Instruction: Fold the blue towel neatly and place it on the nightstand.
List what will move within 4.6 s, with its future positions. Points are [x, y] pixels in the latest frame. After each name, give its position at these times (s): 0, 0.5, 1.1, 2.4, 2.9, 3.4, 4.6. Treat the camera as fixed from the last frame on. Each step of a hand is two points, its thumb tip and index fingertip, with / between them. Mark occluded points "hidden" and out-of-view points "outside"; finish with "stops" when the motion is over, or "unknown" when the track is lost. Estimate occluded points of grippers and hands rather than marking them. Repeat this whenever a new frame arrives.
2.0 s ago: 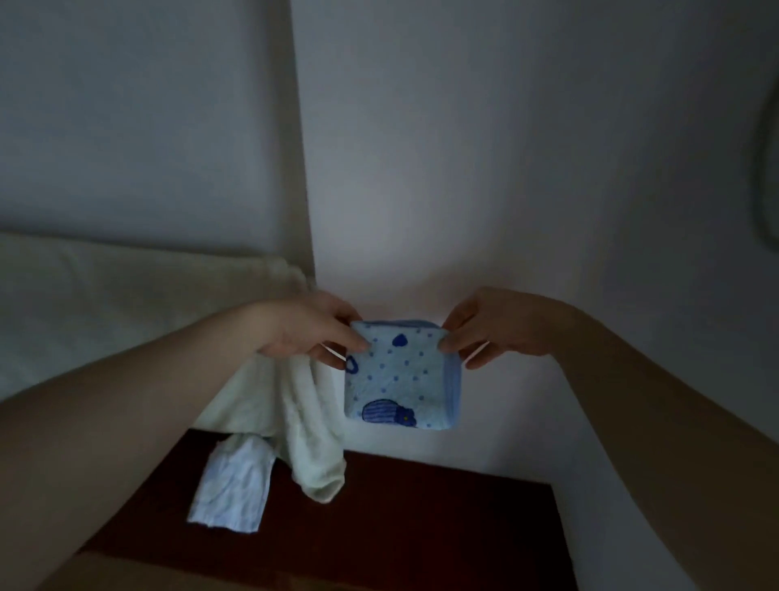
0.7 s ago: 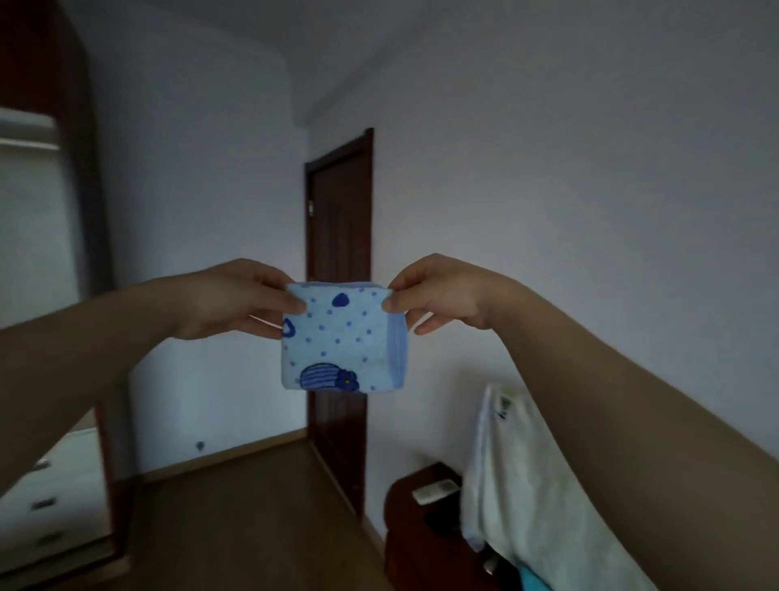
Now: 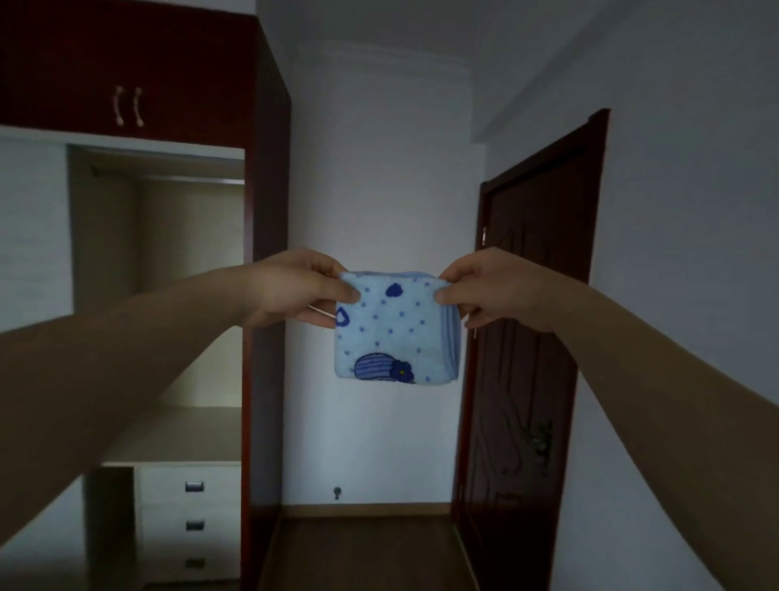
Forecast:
blue dotted towel: [396, 328] [382, 318] [299, 304] [85, 306] outside outside outside
left hand: [355, 299]/[356, 296] [359, 303]/[359, 302] [282, 294]/[282, 294] [69, 298]/[58, 298] outside outside outside
right hand: [436, 297]/[436, 297] [403, 299]/[404, 299] [315, 291]/[314, 292] [97, 289]/[92, 289] outside outside outside

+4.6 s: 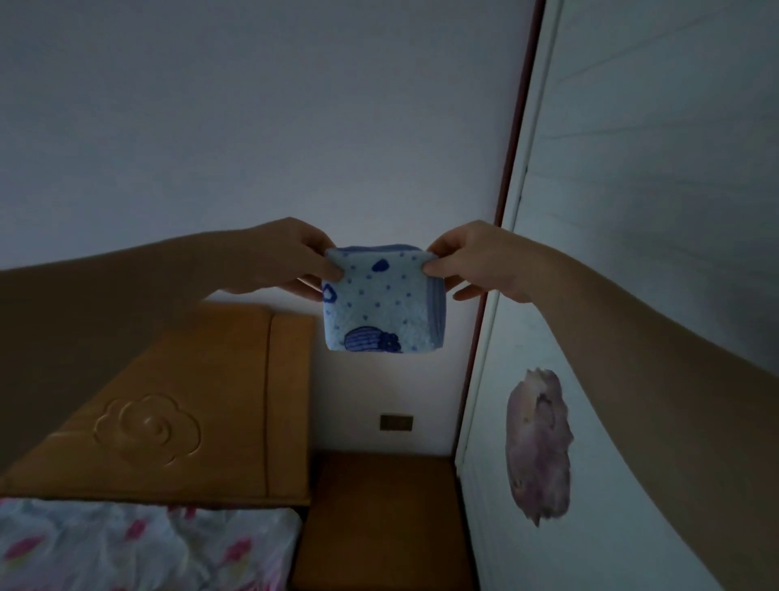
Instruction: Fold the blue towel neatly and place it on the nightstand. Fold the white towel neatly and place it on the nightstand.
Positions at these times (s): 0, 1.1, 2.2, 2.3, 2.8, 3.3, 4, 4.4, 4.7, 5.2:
blue dotted towel: [383, 300] [375, 339] [375, 468] [375, 470] [378, 466] [377, 469] [375, 416] hidden hidden hidden
left hand: [338, 278]/[339, 270] [357, 331]/[359, 335] [364, 458]/[360, 455] [365, 460]/[360, 459] [373, 463]/[372, 450] [376, 469]/[374, 456] [351, 351]/[358, 360] [309, 221]/[318, 234] [232, 170]/[242, 187] outside
right hand: [422, 268]/[422, 266] [390, 345]/[389, 344] [388, 466]/[388, 468] [389, 467]/[390, 472] [381, 464]/[384, 448] [379, 471]/[381, 456] [403, 355]/[398, 360] [411, 228]/[405, 240] [365, 174]/[355, 187] [32, 139]/[1, 162]

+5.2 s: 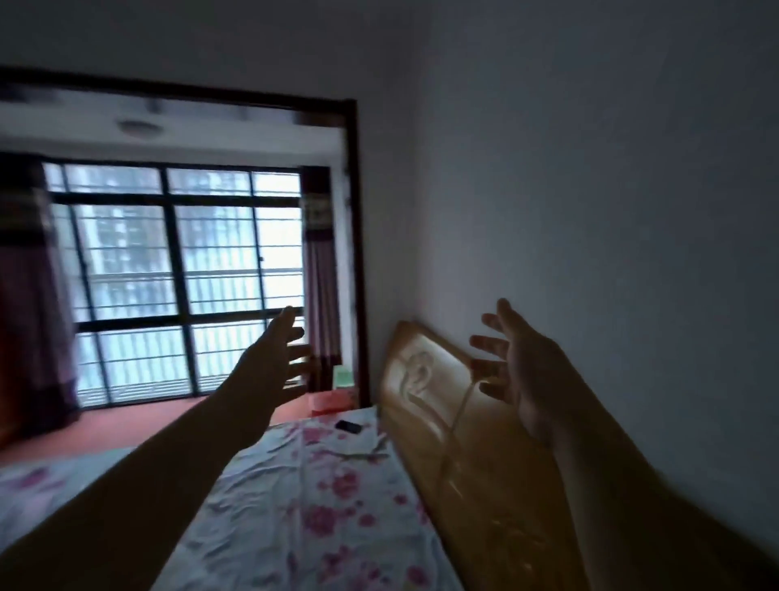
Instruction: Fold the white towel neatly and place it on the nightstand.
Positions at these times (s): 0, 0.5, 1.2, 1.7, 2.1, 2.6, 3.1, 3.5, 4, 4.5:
right hand: [503, 302]/[480, 316] outside unknown

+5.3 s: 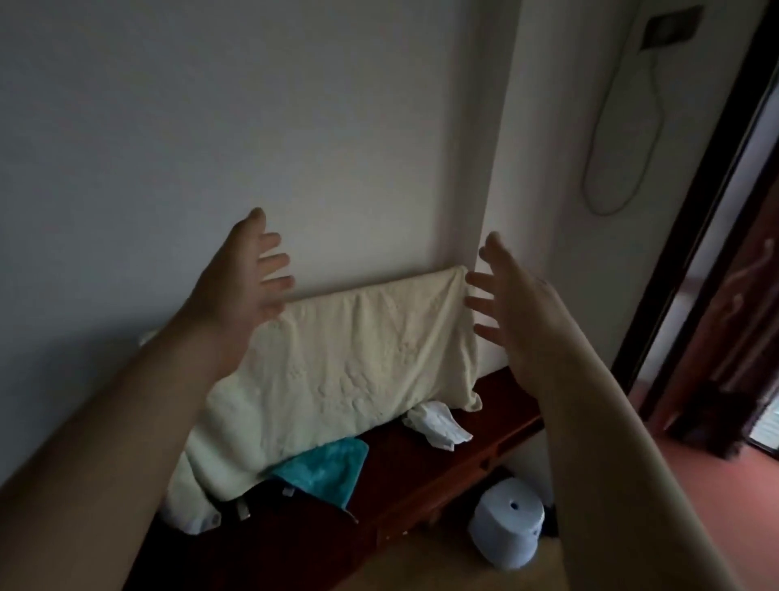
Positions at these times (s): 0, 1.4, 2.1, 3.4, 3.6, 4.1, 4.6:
left hand: [256, 211]/[287, 231] [323, 296]/[315, 307] [328, 347]/[330, 355] [456, 409]/[434, 403] [464, 425]/[443, 415] [449, 436]/[446, 436] [442, 431]/[444, 440]
right hand: [492, 238]/[473, 250] [430, 264]/[409, 275] [408, 314]/[399, 325] [460, 402]/[451, 394] [464, 428]/[450, 411] [474, 454]/[462, 443] [460, 438]/[459, 439]

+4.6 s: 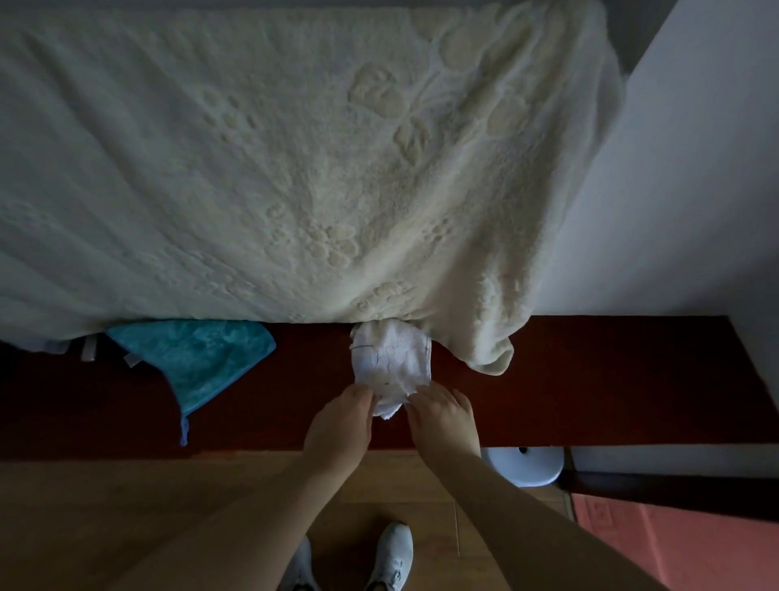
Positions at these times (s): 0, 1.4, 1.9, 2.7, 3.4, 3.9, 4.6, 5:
white checked towel: [391, 366] [344, 329] [323, 328] [322, 335] [339, 367] [343, 371] [351, 366] [353, 368]
left hand: [373, 395]/[373, 406] [248, 297]/[253, 290] [233, 264]/[223, 287] [240, 296]/[243, 296] [263, 316]/[254, 328] [265, 348]/[272, 347] [284, 401]/[288, 389] [285, 414]/[290, 407]
right hand: [412, 411]/[410, 412] [434, 284]/[428, 274] [453, 274]/[449, 266] [442, 309]/[441, 307] [420, 308]/[418, 313] [429, 337]/[423, 337] [426, 392]/[423, 395] [430, 394]/[427, 396]

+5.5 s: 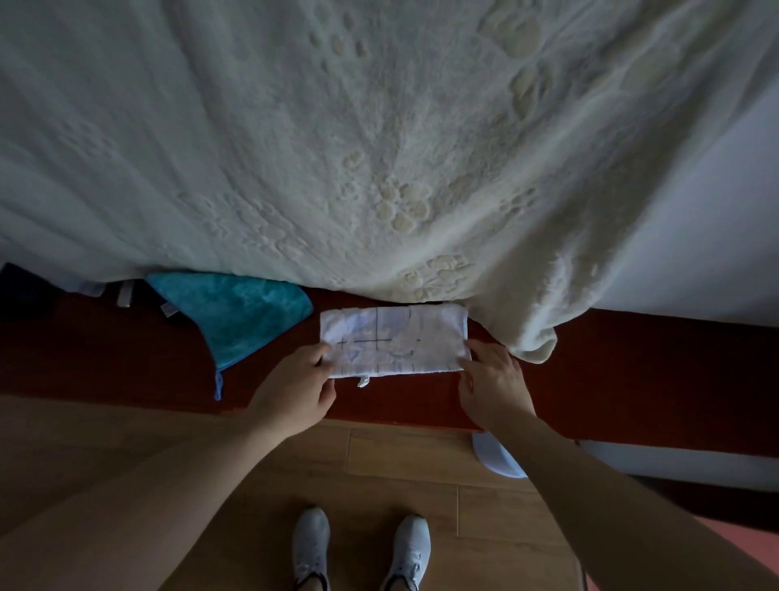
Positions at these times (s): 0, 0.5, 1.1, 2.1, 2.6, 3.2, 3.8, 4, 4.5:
white checked towel: [393, 341] [395, 338] [391, 343] [383, 359] [378, 358] [378, 358] [364, 353] [372, 352] [411, 361]
left hand: [330, 383]/[327, 375] [389, 336]/[379, 309] [375, 347]/[361, 308] [358, 363]/[352, 318] [337, 330]/[322, 298] [332, 335]/[323, 345] [316, 317]/[319, 326] [349, 309]/[352, 320] [395, 326]/[398, 325]
right hand: [472, 385]/[463, 370] [403, 331]/[402, 308] [403, 345]/[426, 310] [404, 375]/[443, 336] [396, 366]/[419, 325] [386, 368]/[407, 327] [377, 354]/[387, 320] [381, 353]/[384, 326] [388, 309]/[396, 315]

